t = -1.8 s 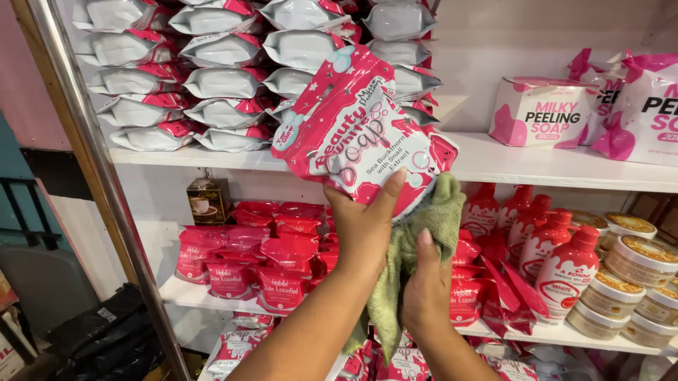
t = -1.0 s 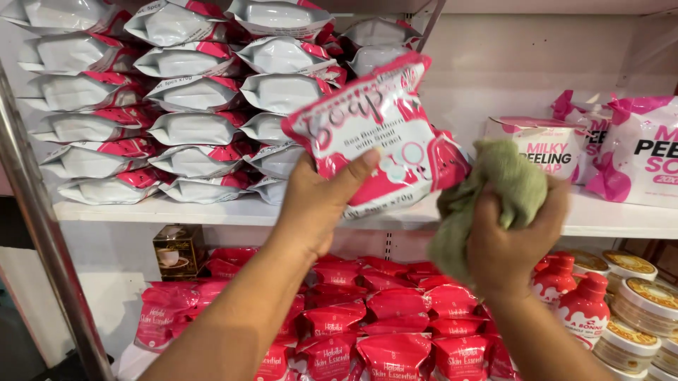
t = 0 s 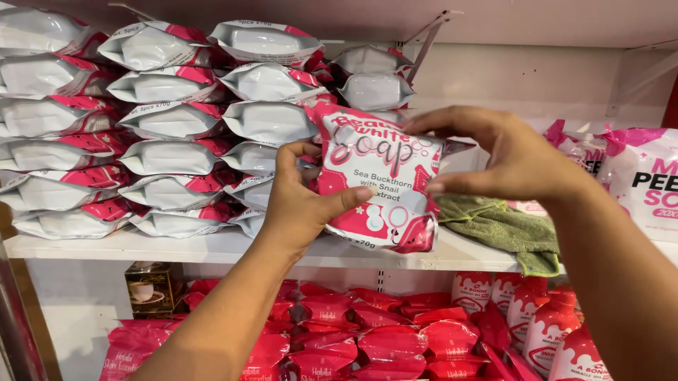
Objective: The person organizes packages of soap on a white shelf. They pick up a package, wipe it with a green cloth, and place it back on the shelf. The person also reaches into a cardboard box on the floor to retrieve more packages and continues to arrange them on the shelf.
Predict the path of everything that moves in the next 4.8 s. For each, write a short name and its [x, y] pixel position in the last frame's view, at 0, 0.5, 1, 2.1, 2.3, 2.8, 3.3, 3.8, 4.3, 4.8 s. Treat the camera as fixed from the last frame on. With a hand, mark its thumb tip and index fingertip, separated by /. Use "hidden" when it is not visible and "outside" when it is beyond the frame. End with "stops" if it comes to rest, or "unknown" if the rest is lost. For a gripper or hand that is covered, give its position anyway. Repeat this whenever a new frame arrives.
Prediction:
pink and white soap pouch: [376, 175] [393, 165] [414, 121] [397, 131] [399, 129] [394, 122] [397, 124] [380, 128] stops
left hand: [366, 194]/[319, 149] [384, 178]/[302, 112] [404, 122]/[334, 90] [389, 189]/[375, 121] [389, 189]/[372, 119] [390, 181]/[364, 115] [397, 184]/[366, 120] [389, 205]/[343, 152] [352, 235]/[308, 181] [342, 254]/[314, 199]
right hand: [435, 191]/[412, 129] [467, 128]/[431, 117] [443, 139]/[462, 97] [439, 81]/[455, 108] [433, 91]/[439, 115] [418, 112]/[424, 110] [414, 119]/[431, 113] [389, 182]/[399, 143] [360, 212]/[349, 173] [351, 229]/[346, 199]

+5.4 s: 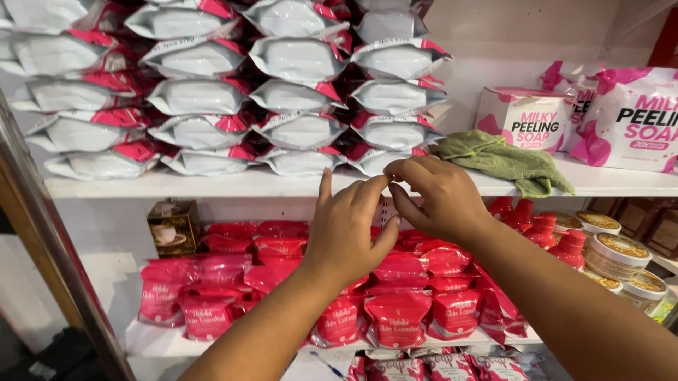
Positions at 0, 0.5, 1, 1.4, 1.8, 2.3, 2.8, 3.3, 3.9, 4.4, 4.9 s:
left hand: [395, 220]/[383, 177] [465, 294]/[457, 238] [478, 365]/[469, 310] outside/[435, 380] outside outside outside outside outside outside outside
right hand: [398, 193]/[392, 172] [472, 253]/[467, 231] [471, 298]/[473, 297] [435, 369]/[424, 369] outside outside outside outside outside outside outside

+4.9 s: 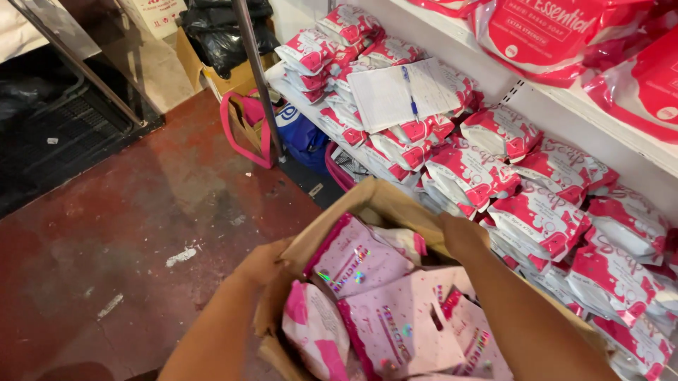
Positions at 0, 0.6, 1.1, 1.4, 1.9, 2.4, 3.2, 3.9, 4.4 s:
open cardboard box of pink packets: [413, 302] [381, 240] [326, 170] [238, 106] [184, 77] [172, 78] [157, 38] [254, 57] [338, 86]
left hand: [287, 263]/[297, 237] [255, 239]/[260, 219] [256, 232]/[266, 213] [257, 231]/[267, 212] [253, 227]/[267, 209] [252, 224]/[268, 205] [217, 190]/[216, 172] [247, 216]/[224, 178] [264, 246]/[207, 224]
right hand: [451, 232]/[444, 224] [411, 193]/[408, 188] [406, 191]/[401, 187] [403, 189]/[398, 181] [400, 202]/[399, 186] [404, 195]/[402, 190] [373, 157]/[369, 148] [388, 155]/[386, 148] [402, 177]/[395, 145]

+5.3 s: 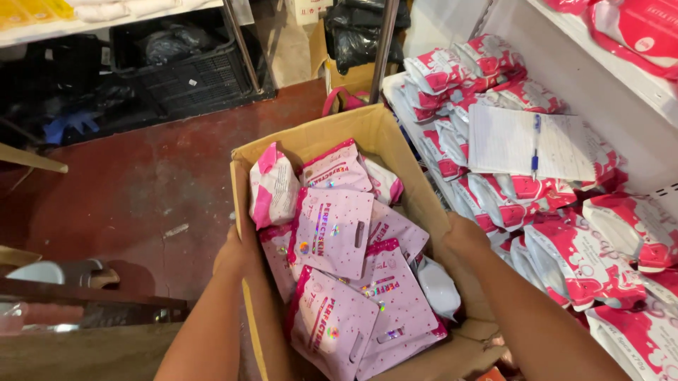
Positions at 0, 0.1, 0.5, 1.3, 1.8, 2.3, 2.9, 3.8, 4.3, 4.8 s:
open cardboard box of pink packets: [358, 254] [359, 250] [355, 239] [311, 211] [303, 205] [314, 157] [323, 149] [357, 163] stops
left hand: [251, 237]/[235, 226] [250, 232]/[235, 228] [253, 230]/[239, 226] [246, 260]/[245, 260] [237, 243]/[240, 244] [244, 173]/[241, 177] [259, 181]/[252, 184] [323, 202]/[325, 178] [336, 221]/[348, 196] [356, 230]/[356, 192]
right hand: [446, 233]/[445, 225] [452, 231]/[450, 221] [443, 229]/[452, 209] [402, 216]/[416, 210] [408, 201]/[419, 193] [421, 163]/[434, 161] [412, 166]/[420, 164] [422, 207]/[411, 197] [419, 208]/[406, 186] [416, 217]/[421, 176]

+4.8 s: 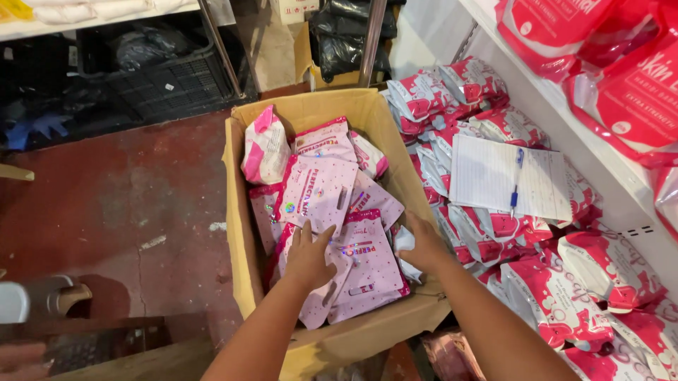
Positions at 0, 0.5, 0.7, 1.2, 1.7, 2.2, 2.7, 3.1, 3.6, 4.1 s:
pink and white soap pouch: [407, 250] [401, 240] [395, 246] [406, 240] [362, 269] [331, 313] hidden hidden hidden hidden
left hand: [332, 270]/[333, 226] [350, 279]/[345, 239] [350, 295]/[354, 250] [341, 303]/[353, 263] [349, 231]/[372, 253] [328, 259]/[350, 219] unknown
right hand: [398, 254]/[406, 208] [401, 264]/[407, 219] [393, 266]/[407, 236] [416, 260]/[428, 229] [384, 276]/[410, 207] outside unknown

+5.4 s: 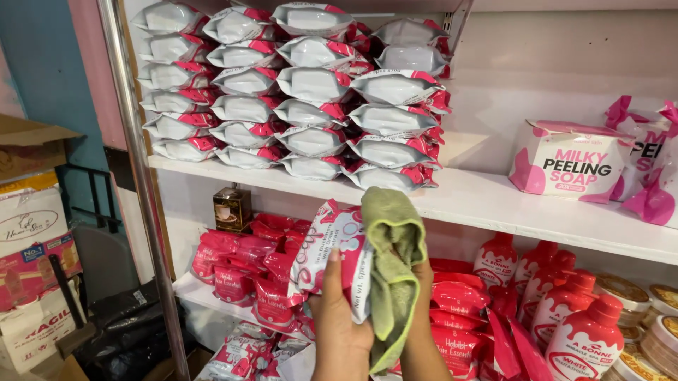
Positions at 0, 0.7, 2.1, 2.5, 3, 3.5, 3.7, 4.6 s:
green cloth: [392, 265] [411, 274] [418, 270] [363, 324] [362, 313] [306, 300] [329, 304] [355, 262]
pink and white soap pouch: [334, 257] [351, 258] [389, 210] [346, 245] [305, 291] [300, 242] [301, 267] [341, 312]
left hand: [333, 254]/[335, 248] [357, 275]/[334, 247] [350, 245]/[354, 230] [317, 252]/[365, 263] [296, 270]/[313, 264] [292, 279]/[299, 259] [309, 293]/[306, 266] [348, 320]/[343, 280]
right hand: [391, 253]/[399, 231] [414, 241]/[406, 227] [398, 281]/[439, 245] [357, 361]/[355, 320] [356, 262]/[347, 254] [280, 304]/[300, 232] [294, 278]/[305, 233] [349, 228]/[351, 195]

